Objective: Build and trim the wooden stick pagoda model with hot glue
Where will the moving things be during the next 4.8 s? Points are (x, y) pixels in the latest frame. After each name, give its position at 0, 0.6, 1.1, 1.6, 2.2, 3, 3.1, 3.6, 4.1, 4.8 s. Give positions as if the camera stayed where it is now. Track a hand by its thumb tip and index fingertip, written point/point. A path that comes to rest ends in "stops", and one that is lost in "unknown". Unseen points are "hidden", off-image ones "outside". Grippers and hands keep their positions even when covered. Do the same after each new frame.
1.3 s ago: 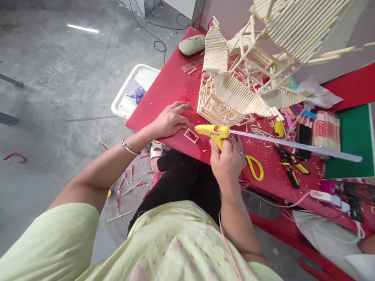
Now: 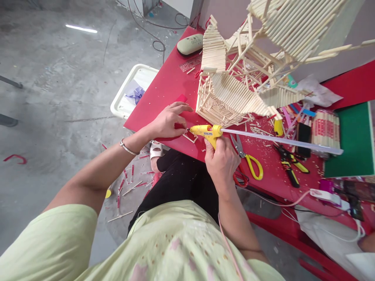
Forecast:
yellow hot glue gun: (209, 133) (209, 131) (209, 130) (210, 130) (211, 129) (213, 131) (219, 134) (254, 155) stops
right hand: (208, 141)/(214, 137) (208, 140)/(214, 136) (209, 140)/(214, 135) (206, 140)/(216, 135) (214, 140)/(216, 136) (206, 140)/(217, 136) (210, 142)/(223, 139) (248, 158)/(246, 159) (194, 135)/(192, 131) (190, 136)/(188, 134)

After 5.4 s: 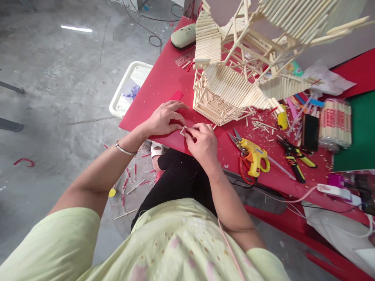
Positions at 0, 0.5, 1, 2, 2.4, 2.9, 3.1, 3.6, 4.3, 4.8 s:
left hand: (182, 126)/(185, 126) (183, 126)/(182, 126) (185, 128)/(182, 127) (185, 128)/(185, 126) (186, 129)/(185, 127) (186, 129)/(184, 127) (186, 129)/(184, 127) (186, 136)/(187, 126) stops
right hand: (187, 132)/(185, 129) (186, 134)/(185, 129) (185, 133)/(185, 129) (186, 133)/(186, 129) (186, 133)/(185, 129) (185, 133)/(186, 130) (186, 133)/(185, 131) (186, 134)/(186, 131) (187, 135)/(186, 127) (189, 137)/(191, 121)

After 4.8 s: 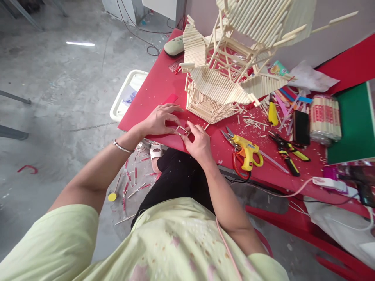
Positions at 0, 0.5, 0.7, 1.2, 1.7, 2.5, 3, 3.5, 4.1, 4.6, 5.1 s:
left hand: (180, 133)/(181, 126) (179, 133)/(180, 126) (179, 132)/(180, 127) (179, 133)/(181, 126) (179, 132)/(182, 123) (174, 116)/(169, 122) (180, 137)/(182, 133) (180, 134)/(185, 118) (183, 134)/(185, 114) (183, 133)/(183, 123) (177, 131)/(176, 131)
right hand: (183, 135)/(185, 120) (185, 140)/(185, 122) (187, 138)/(186, 123) (185, 137)/(184, 123) (184, 137)/(180, 128) stops

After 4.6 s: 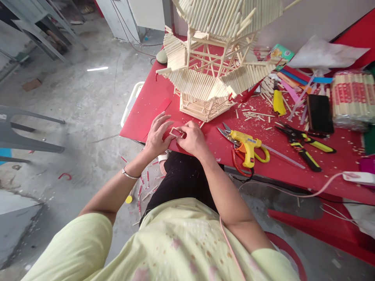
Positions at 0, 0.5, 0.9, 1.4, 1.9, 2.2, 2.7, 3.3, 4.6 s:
left hand: (175, 134)/(174, 124) (170, 132)/(170, 133) (170, 132)/(170, 134) (170, 132)/(171, 131) (169, 128)/(165, 130) (169, 130)/(168, 131) (172, 133)/(170, 133) (172, 133)/(170, 133) (172, 132)/(167, 130)

